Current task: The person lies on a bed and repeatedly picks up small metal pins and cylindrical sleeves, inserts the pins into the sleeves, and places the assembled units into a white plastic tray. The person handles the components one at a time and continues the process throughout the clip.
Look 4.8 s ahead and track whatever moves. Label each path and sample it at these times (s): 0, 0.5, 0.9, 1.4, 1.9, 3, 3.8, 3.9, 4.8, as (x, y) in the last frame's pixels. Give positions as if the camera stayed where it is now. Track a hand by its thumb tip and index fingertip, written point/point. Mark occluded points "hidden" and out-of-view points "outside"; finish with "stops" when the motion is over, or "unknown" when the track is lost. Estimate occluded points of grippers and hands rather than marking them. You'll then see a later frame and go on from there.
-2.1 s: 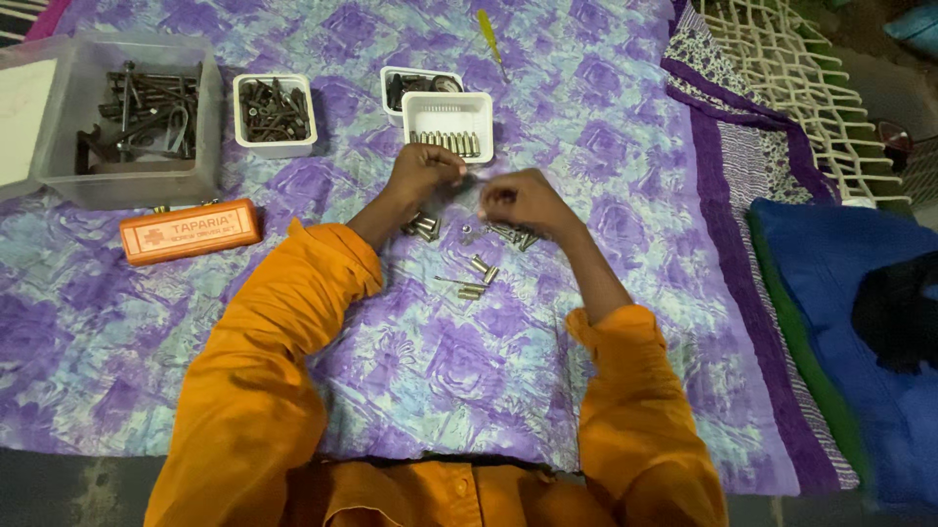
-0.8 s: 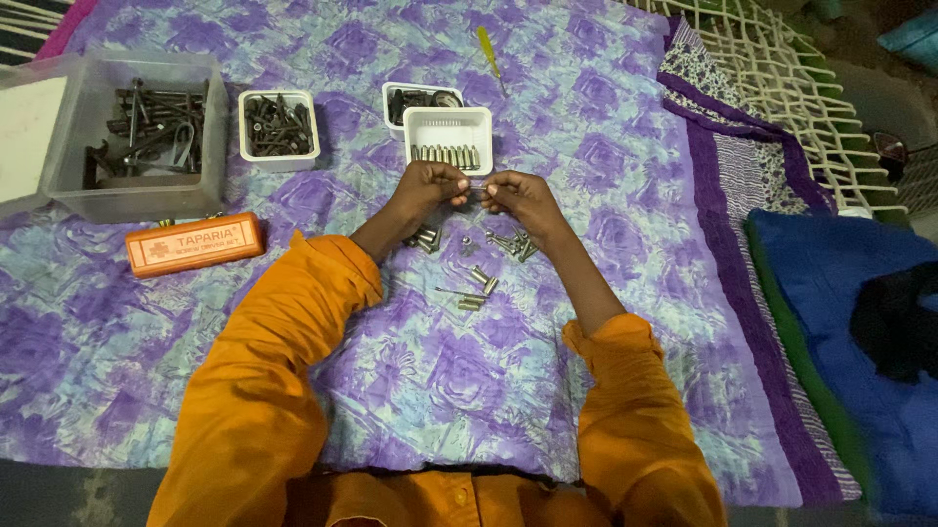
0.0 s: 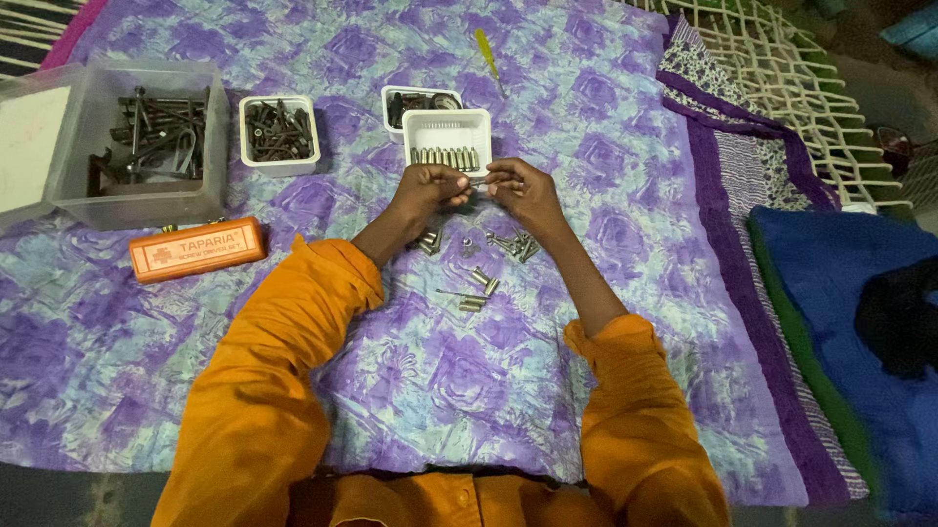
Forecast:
cylindrical metal sleeve: (491, 287) (491, 287) (491, 287) (497, 288) (502, 222) (487, 189) stops
right hand: (489, 189)/(489, 171) (478, 200)/(477, 187) (479, 198)/(480, 191) (510, 287)/(496, 270) (504, 224)/(500, 215) (492, 196)/(494, 187) (482, 196)/(485, 186) (489, 191)/(487, 182) (492, 190)/(491, 185)

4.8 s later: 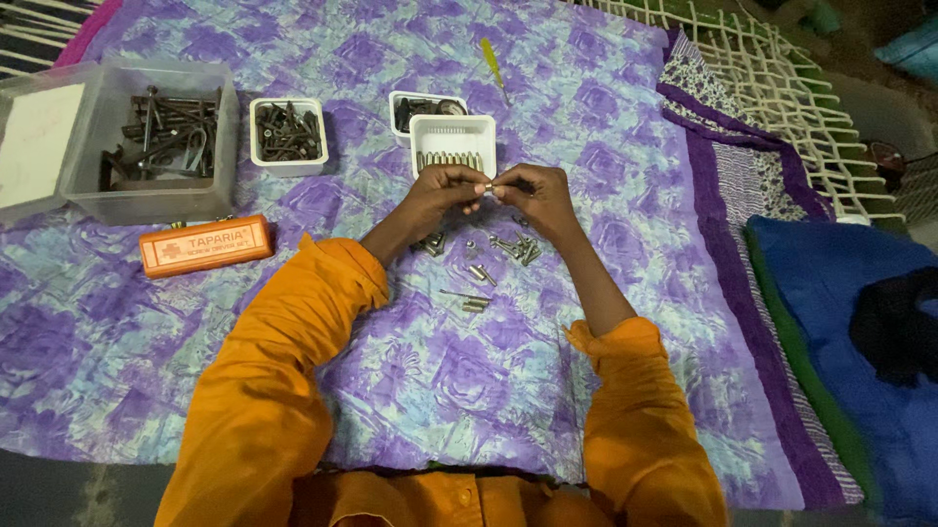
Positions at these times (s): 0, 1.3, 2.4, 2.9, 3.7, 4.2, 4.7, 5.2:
cylindrical metal sleeve: (490, 187) (465, 179) (479, 180) stops
small metal screw: hidden (517, 214) (488, 182) stops
left hand: (480, 188)/(489, 185) (463, 177)/(466, 175) (467, 185)/(472, 185) stops
right hand: (496, 191)/(495, 186) (519, 219)/(517, 209) (494, 183)/(489, 178) (493, 185)/(491, 182) (495, 179)/(489, 184) (490, 195)/(493, 175) (508, 175)/(493, 174) (491, 191)/(492, 179)

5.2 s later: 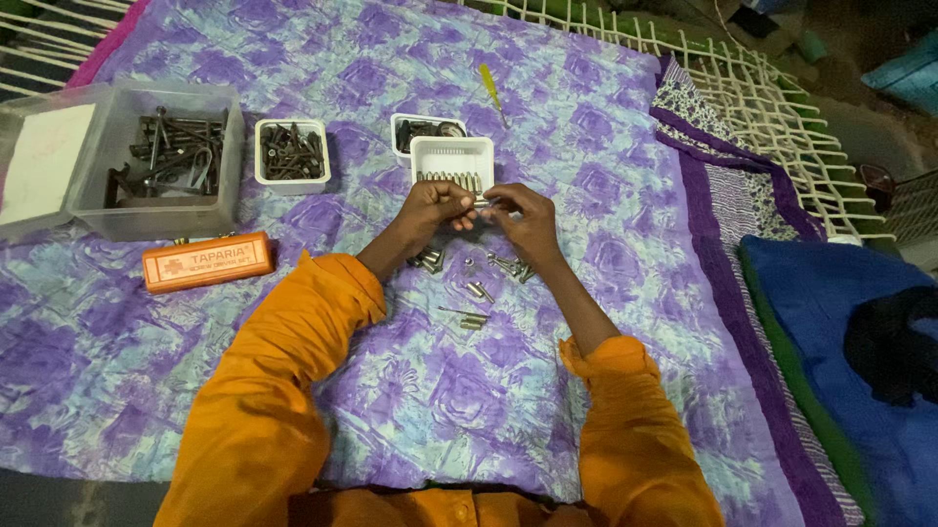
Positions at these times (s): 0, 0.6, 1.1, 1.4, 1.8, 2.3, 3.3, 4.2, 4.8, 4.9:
cylindrical metal sleeve: (479, 202) (479, 202) (480, 206) (477, 205) (477, 204) (479, 209) (477, 205) (479, 210) (469, 195) (476, 173)
left hand: (467, 199)/(472, 202) (467, 198)/(472, 202) (466, 200)/(470, 203) (466, 200)/(470, 204) (465, 200)/(469, 203) (467, 204)/(470, 208) (467, 201)/(468, 206) (472, 217)/(471, 213) (458, 193)/(453, 190) (431, 159)/(423, 163)
right hand: (490, 209)/(491, 198) (490, 209)/(490, 200) (488, 214)/(487, 203) (483, 217)/(487, 199) (486, 214)/(486, 196) (484, 208)/(483, 215) (483, 208)/(481, 205) (489, 196)/(497, 223) (479, 191)/(488, 182) (475, 168)/(486, 167)

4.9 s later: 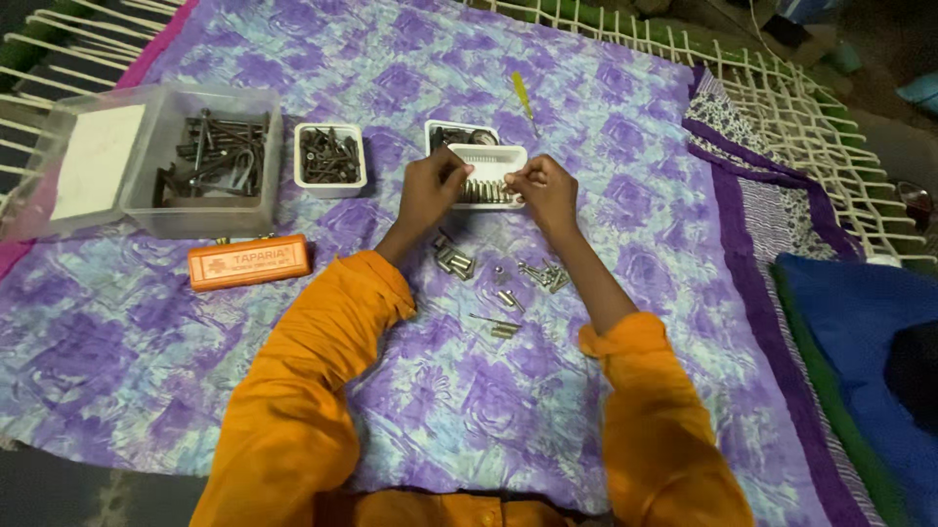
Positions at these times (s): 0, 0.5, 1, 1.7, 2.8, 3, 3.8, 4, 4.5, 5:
cylindrical metal sleeve: (511, 181) (456, 157) (458, 164) (461, 173) stops
small metal nut: hidden hidden hidden hidden (504, 247) (525, 248) (514, 217) (506, 212) stops
left hand: (468, 168)/(459, 171) (432, 159)/(435, 157) (437, 168)/(441, 162) (442, 164)/(442, 161) (503, 249)/(504, 244) (526, 250)/(528, 245) (514, 220)/(523, 205) (507, 212)/(508, 204) (510, 220)/(507, 215) (505, 215)/(500, 209)
right hand: (509, 177)/(520, 175) (462, 165)/(467, 149) (461, 177)/(449, 167) (559, 229)/(544, 220) (564, 256)/(567, 250) (564, 255)/(560, 248) (568, 246)/(569, 244) (572, 235)/(570, 237) (565, 218)/(560, 211) (561, 235)/(555, 230)

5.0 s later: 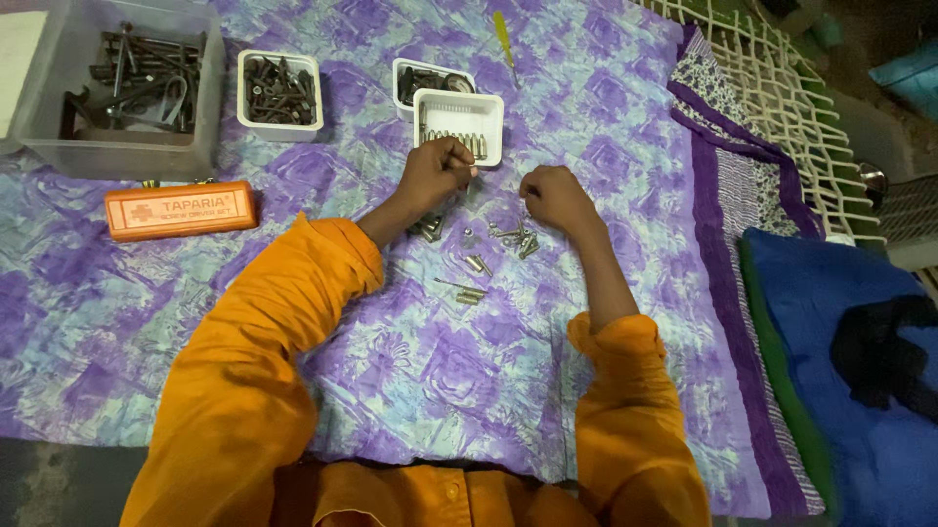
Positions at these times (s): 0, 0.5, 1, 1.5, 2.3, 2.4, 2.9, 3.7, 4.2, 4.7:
thin metal pin: hidden hidden hidden (499, 229) (485, 180) (487, 175) (486, 172) (488, 168) stops
left hand: (473, 173)/(468, 166) (474, 171)/(467, 163) (475, 172)/(470, 165) (472, 170)/(472, 162) (470, 164)/(476, 152) (470, 163)/(475, 156) (473, 165)/(478, 161) (476, 160)/(480, 164) (477, 163)/(480, 164) (483, 169)/(488, 164)
right hand: (530, 200)/(524, 193) (503, 210)/(490, 204) (506, 208)/(492, 202) (508, 228)/(497, 221) (499, 193)/(494, 187) (502, 185)/(498, 184) (498, 183)/(494, 181) (500, 177)/(498, 172) stops

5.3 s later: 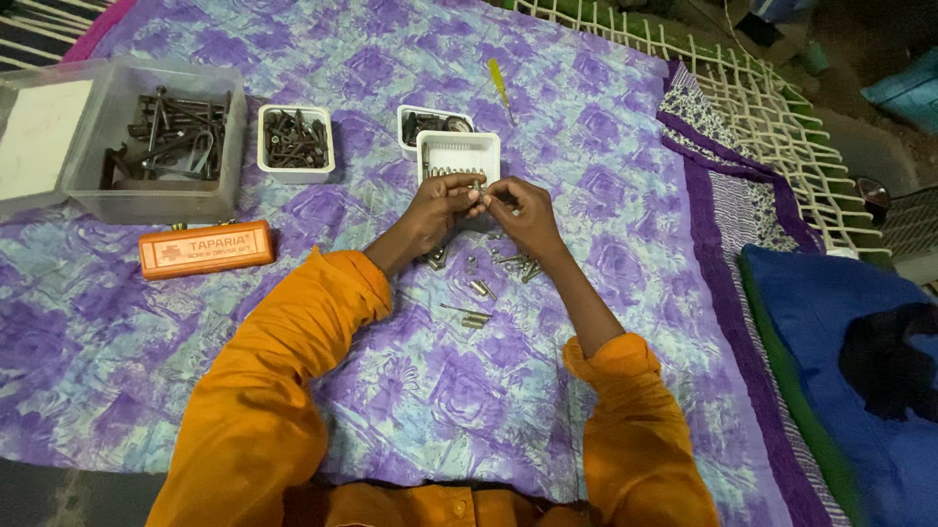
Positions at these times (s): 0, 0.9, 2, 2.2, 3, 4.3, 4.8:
small metal nut: (476, 193) (474, 195) (483, 199) (483, 198) (457, 179) (467, 186) (471, 189)
left hand: (475, 194)/(485, 180) (472, 191)/(483, 198) (482, 199)/(488, 197) (481, 198)/(486, 196) (453, 180)/(457, 183) (463, 185)/(469, 186) (466, 187)/(473, 190)
right hand: (486, 199)/(488, 194) (489, 199)/(489, 190) (487, 209)/(489, 192) (491, 210)/(490, 195) (475, 238)/(475, 234) (499, 198)/(493, 197) (493, 194)/(491, 189)

